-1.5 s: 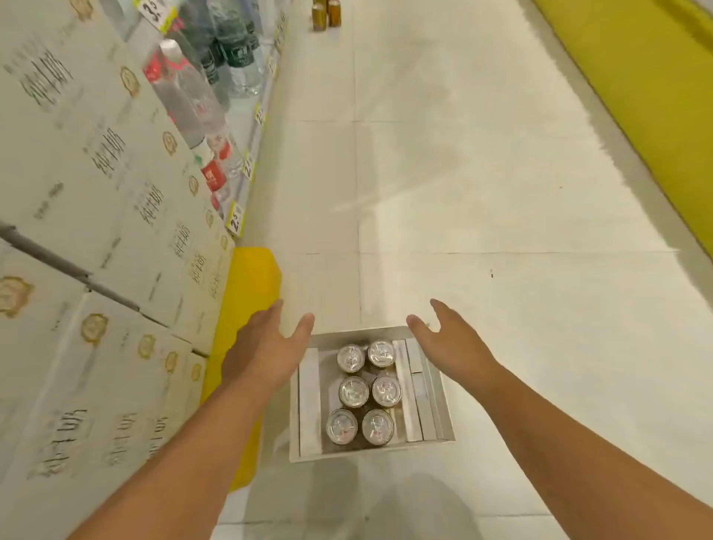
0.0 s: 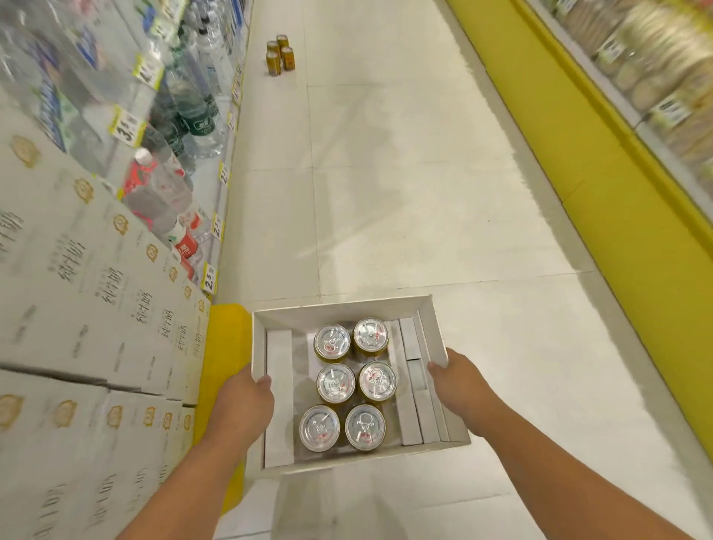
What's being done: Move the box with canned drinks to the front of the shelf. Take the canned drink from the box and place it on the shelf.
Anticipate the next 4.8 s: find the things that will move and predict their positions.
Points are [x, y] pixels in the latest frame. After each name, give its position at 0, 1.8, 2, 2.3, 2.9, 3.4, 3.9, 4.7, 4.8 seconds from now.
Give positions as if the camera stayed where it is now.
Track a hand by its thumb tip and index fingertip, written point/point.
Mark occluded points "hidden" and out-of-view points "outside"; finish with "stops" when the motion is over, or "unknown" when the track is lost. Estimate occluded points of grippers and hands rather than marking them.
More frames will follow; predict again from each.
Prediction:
white cardboard box: [354, 384] outside outside outside outside outside [279, 13] [280, 79] [280, 78]
gold Red Bull can: [332, 344] outside outside outside outside outside [263, 12] [265, 79] [265, 79]
gold Red Bull can: [370, 337] outside outside outside outside outside [263, 9] [265, 75] [265, 74]
gold Red Bull can: [335, 384] outside outside outside outside outside [278, 12] [278, 79] [278, 79]
gold Red Bull can: [377, 381] outside outside outside outside outside [279, 4] [280, 71] [280, 70]
gold Red Bull can: [320, 428] outside outside outside outside outside [291, 12] [290, 79] [289, 79]
gold Red Bull can: [365, 426] outside outside outside outside outside [294, 11] [292, 77] [292, 77]
left hand: [266, 375]/[263, 368] outside outside outside outside outside [270, 29]/[276, 33] [272, 96]/[275, 98] [272, 96]/[276, 97]

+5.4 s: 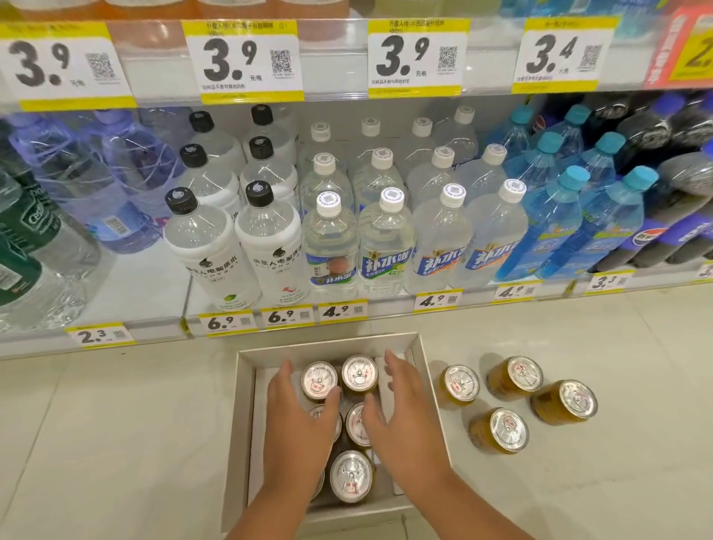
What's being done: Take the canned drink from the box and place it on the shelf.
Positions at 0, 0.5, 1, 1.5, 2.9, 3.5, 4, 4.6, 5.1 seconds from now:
gold Red Bull can: [320, 382] [320, 383] [313, 373] [351, 21] hidden hidden hidden hidden hidden
gold Red Bull can: [359, 375] [358, 375] [360, 370] outside hidden hidden hidden hidden hidden
left hand: [336, 389]/[291, 358] [345, 401]/[322, 374] [340, 382]/[311, 358] [574, 58]/[340, 8] unknown
right hand: [368, 394]/[384, 348] [345, 398]/[365, 357] [343, 391]/[356, 356] unknown

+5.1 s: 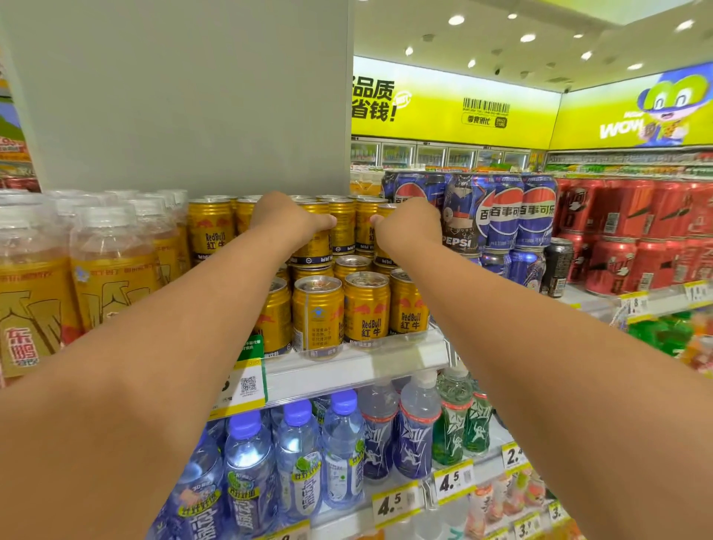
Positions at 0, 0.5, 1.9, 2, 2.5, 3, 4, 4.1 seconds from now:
gold Red Bull can: [389, 235] [394, 233] [401, 244] stops
left hand: [340, 217]/[291, 218] [345, 220]/[293, 218] [350, 534]/[278, 465] outside/[262, 528] outside outside outside outside
right hand: [377, 213]/[407, 219] [378, 214]/[415, 218] [387, 537]/[400, 481] outside/[372, 537] outside outside outside outside

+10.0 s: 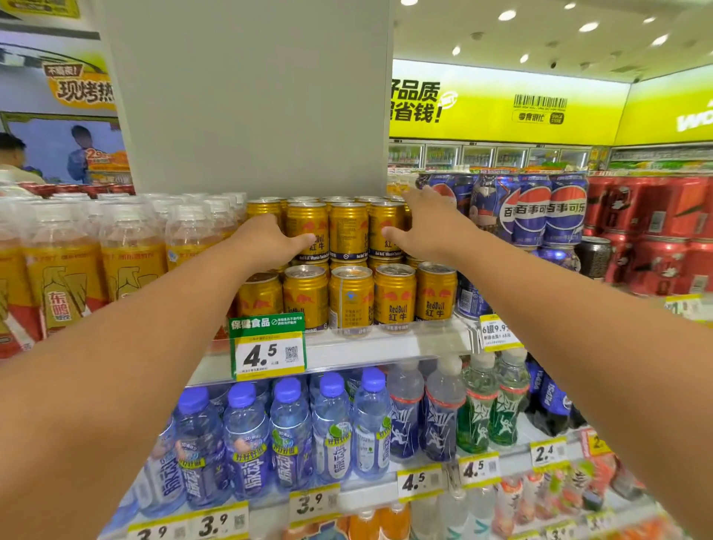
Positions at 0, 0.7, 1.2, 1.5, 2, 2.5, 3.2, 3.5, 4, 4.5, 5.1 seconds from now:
gold Red Bull can: hidden hidden outside outside outside outside outside outside outside outside [305, 394]
gold Red Bull can: hidden hidden outside outside outside outside outside outside outside outside [409, 388]
left hand: [316, 231]/[279, 224] [381, 404]/[339, 329] outside outside outside outside outside outside outside outside [335, 321]/[294, 295]
right hand: [382, 228]/[403, 187] [440, 384]/[447, 334] outside outside outside outside outside outside outside outside [362, 358]/[379, 305]

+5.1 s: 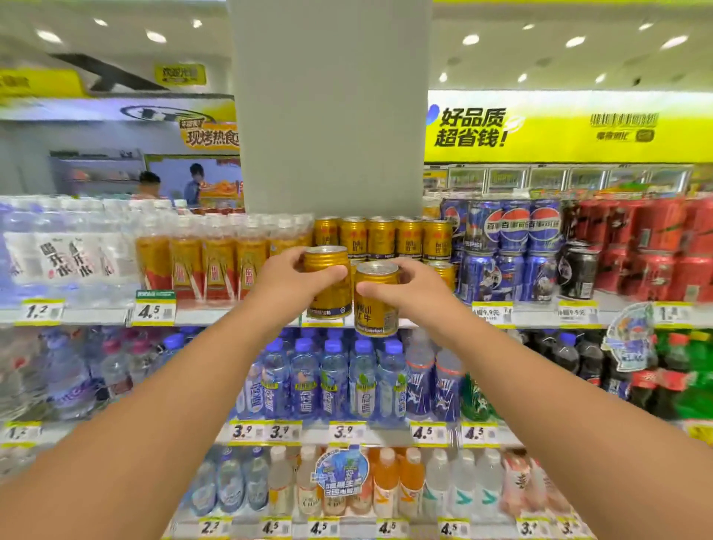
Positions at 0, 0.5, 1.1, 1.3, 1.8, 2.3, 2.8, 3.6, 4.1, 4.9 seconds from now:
gold Red Bull can: [328, 282] [331, 221] [331, 230] [331, 234] [331, 239] [331, 239] [332, 239] [327, 245] [327, 245] hidden
gold Red Bull can: [377, 298] [401, 237] [442, 245] [441, 248] [442, 248] [443, 249] [444, 248] [437, 248] [437, 248] hidden
left hand: [347, 268]/[331, 259] [347, 207]/[323, 194] [340, 220]/[315, 208] [339, 223]/[314, 213] [340, 231]/[317, 220] [335, 231]/[325, 219] [337, 231]/[328, 221] [390, 312]/[360, 299] [393, 489]/[365, 454] outside
right hand: [357, 285]/[373, 268] [382, 221]/[400, 212] [420, 226]/[448, 220] [424, 229]/[446, 226] [423, 229]/[446, 226] [425, 229]/[452, 226] [428, 237]/[457, 239] [455, 329]/[464, 309] [427, 481]/[429, 435] outside

